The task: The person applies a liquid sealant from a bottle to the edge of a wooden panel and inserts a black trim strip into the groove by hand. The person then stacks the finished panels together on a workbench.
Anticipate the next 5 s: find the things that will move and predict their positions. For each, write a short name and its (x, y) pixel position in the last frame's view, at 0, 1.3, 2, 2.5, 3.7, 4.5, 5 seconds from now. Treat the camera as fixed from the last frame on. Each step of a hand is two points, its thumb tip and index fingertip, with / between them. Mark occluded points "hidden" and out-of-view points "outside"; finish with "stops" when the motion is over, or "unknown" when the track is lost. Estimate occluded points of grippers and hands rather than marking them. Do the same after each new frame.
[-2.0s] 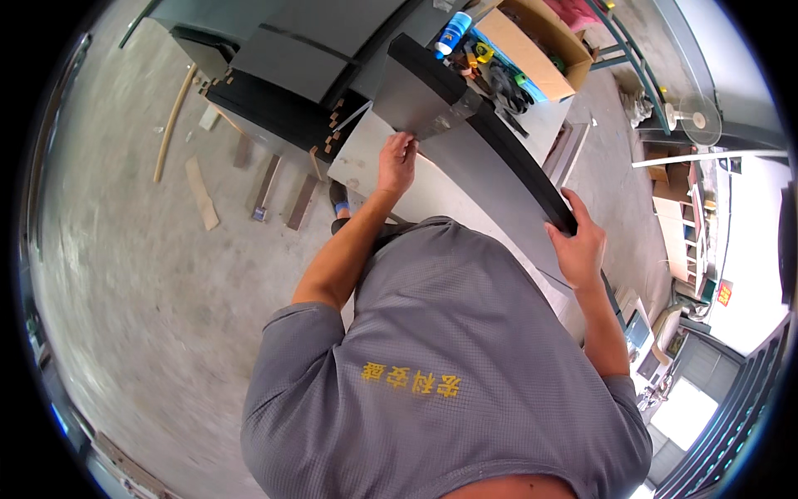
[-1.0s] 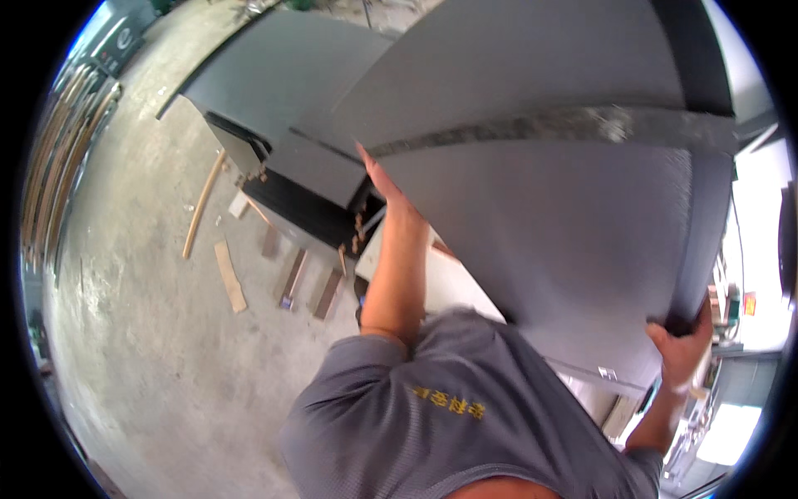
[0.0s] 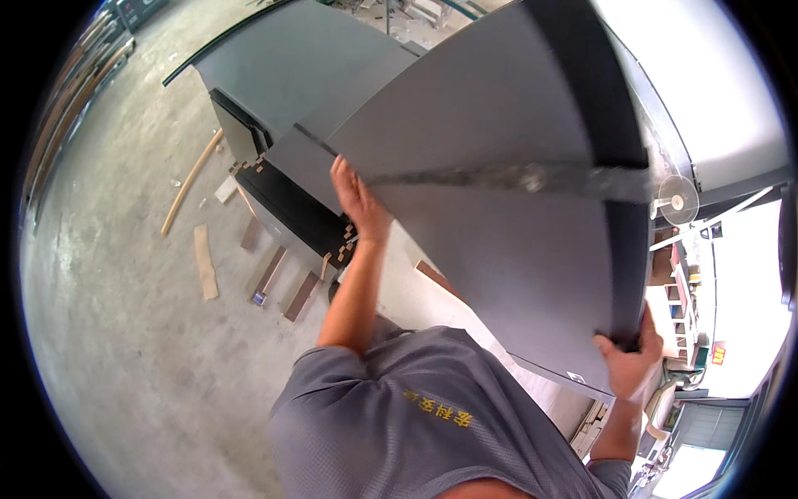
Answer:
taped bundle of dark gray panels with black trim: (517, 218) (385, 291) (381, 294) (424, 304) (444, 312) (434, 310) (420, 309)
left hand: (352, 174)/(348, 158) (316, 276)/(311, 274) (288, 277)/(291, 271) (244, 239)/(245, 240) (239, 240)/(239, 235) (236, 241)/(238, 240) (246, 241)/(244, 251)
right hand: (599, 341)/(635, 297) (427, 309)/(415, 280) (429, 311)/(420, 285) (493, 328)/(498, 322) (564, 343)/(556, 347) stops

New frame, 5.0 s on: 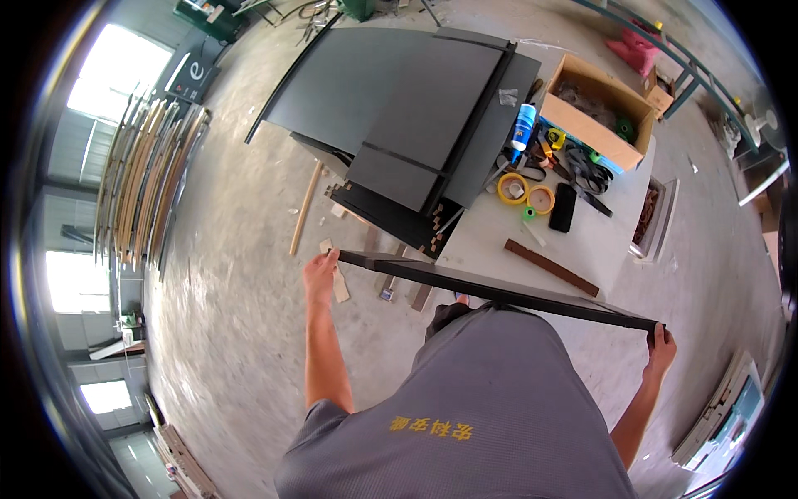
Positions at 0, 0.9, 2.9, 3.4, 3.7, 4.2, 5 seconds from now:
taped bundle of dark gray panels with black trim: (493, 289) (500, 288) (495, 289) (490, 269) (467, 171) (503, 208) (262, 258)
left hand: (334, 250)/(336, 258) (331, 244)/(332, 257) (319, 245)/(321, 241) (299, 275)/(315, 249) (282, 306)/(291, 293) (324, 277)/(335, 265) (206, 318)/(210, 314)
right hand: (660, 324)/(656, 327) (658, 323)/(654, 327) (664, 333)/(657, 324) (704, 294)/(697, 275) (666, 145)/(642, 126) (579, 200)/(552, 182) (294, 203)/(287, 203)

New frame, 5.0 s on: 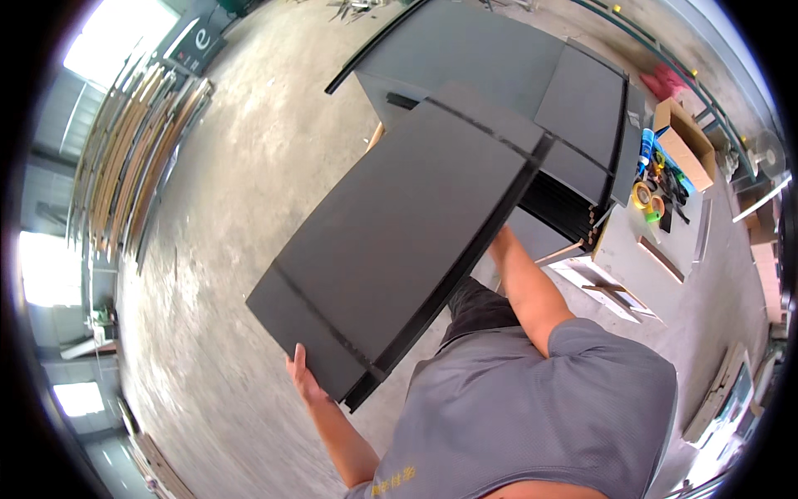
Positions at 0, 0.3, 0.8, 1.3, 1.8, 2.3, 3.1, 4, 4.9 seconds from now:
taped bundle of dark gray panels with black trim: (399, 243) (371, 185) (370, 104) (422, 61) (433, 55) (433, 55) (433, 55) hidden hidden
taped bundle of dark gray panels with black trim: (583, 119) (583, 119) (583, 119) (583, 119) (583, 119) (582, 116) (490, 45) (433, 49) (434, 58)
left hand: (301, 343)/(298, 333) (271, 275)/(268, 274) (277, 146)/(279, 148) (363, 99)/(368, 104) (398, 112)/(398, 125) (501, 103)/(500, 110) (443, 33)/(444, 49) (393, 38)/(387, 51) (387, 53)/(385, 49)
right hand: (491, 171)/(471, 169) (442, 131)/(425, 130) (436, 71)/(422, 71) (431, 129)/(419, 134) (499, 217)/(492, 216) (574, 196)/(567, 202) (471, 104)/(481, 102) (390, 89)/(398, 86) (398, 98)/(397, 103)

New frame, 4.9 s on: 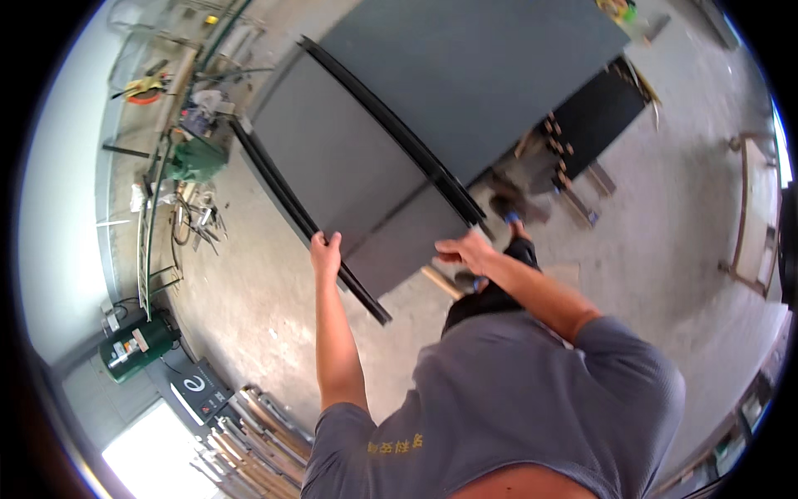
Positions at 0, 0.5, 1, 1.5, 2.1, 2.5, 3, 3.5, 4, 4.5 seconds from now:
left hand: (335, 233)/(322, 231) (364, 270)/(351, 269) (368, 271)/(359, 269) (464, 236)/(451, 206) (484, 296)/(485, 283) (451, 325)/(451, 322) (534, 304)/(522, 281) (712, 365)/(721, 355) (636, 226)/(627, 212) (677, 93)/(667, 90)
right hand: (439, 246)/(440, 246) (488, 216)/(485, 217) (474, 218)/(471, 208) (541, 232)/(544, 234) (574, 247)/(570, 243) (593, 322)/(592, 317) (645, 328)/(637, 323) (719, 332)/(716, 310) (726, 311)/(715, 302) (736, 250)/(729, 248)

